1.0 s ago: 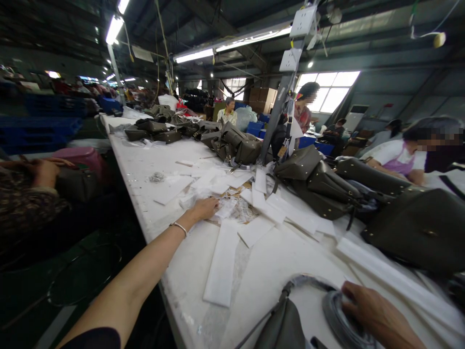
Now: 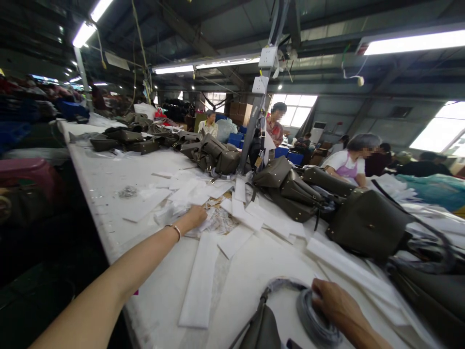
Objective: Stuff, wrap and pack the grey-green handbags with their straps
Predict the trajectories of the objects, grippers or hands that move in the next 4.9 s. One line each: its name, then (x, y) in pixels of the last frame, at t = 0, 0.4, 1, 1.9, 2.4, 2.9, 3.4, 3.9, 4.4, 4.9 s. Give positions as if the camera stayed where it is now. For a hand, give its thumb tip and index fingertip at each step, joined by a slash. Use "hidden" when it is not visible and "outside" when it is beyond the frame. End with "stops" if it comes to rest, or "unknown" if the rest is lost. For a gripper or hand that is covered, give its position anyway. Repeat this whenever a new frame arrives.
coiled plastic-wrapped bag strap: (317, 315) (318, 316) (315, 313) (317, 316) (321, 326) (317, 323) (312, 321) (312, 320) (311, 322) (321, 324)
bunch of white paper strips: hidden (212, 217) (206, 203) (222, 239) (235, 270) stops
right hand: (321, 297)/(317, 300) (323, 297)/(317, 299) (321, 301)/(315, 293) (320, 300)/(317, 298) (319, 304)/(318, 305) (268, 277)/(269, 280) unknown

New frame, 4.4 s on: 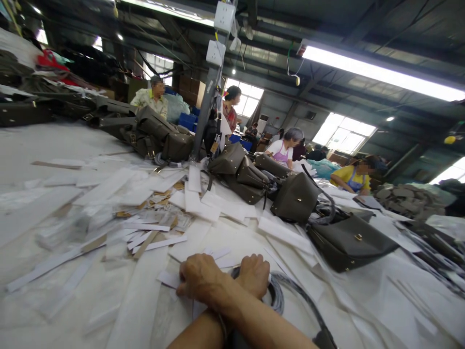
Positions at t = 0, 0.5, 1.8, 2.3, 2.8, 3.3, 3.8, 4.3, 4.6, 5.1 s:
coiled plastic-wrapped bag strap: (264, 296) (272, 294) hidden (270, 289) (270, 288) (275, 282) (270, 280) (267, 273) (269, 258) (276, 262)
white paper strip with brown back: (171, 280) (176, 275) (239, 241) (277, 269) (273, 273) (283, 288) (281, 293) (270, 267) (269, 252) (276, 259)
right hand: (179, 293)/(184, 279) (188, 280)/(188, 291) (236, 240)/(238, 235) (289, 271)/(285, 264) (280, 293)/(277, 296) (280, 270)/(276, 273) (283, 274)/(270, 271) (285, 279)/(270, 272) (283, 276)/(269, 271) (275, 261)/(276, 256)

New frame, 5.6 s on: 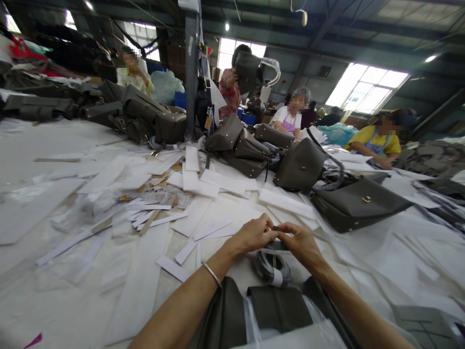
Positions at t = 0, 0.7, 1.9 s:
coiled plastic-wrapped bag strap: (272, 267) (276, 262) (268, 240)
white paper strip with brown back: (278, 277) (279, 272) (282, 243)
left hand: (276, 234)/(273, 229) (273, 244)/(269, 240) (277, 244)/(272, 231)
right hand: (276, 229)/(274, 232) (285, 282)/(280, 271) (282, 247)/(278, 239)

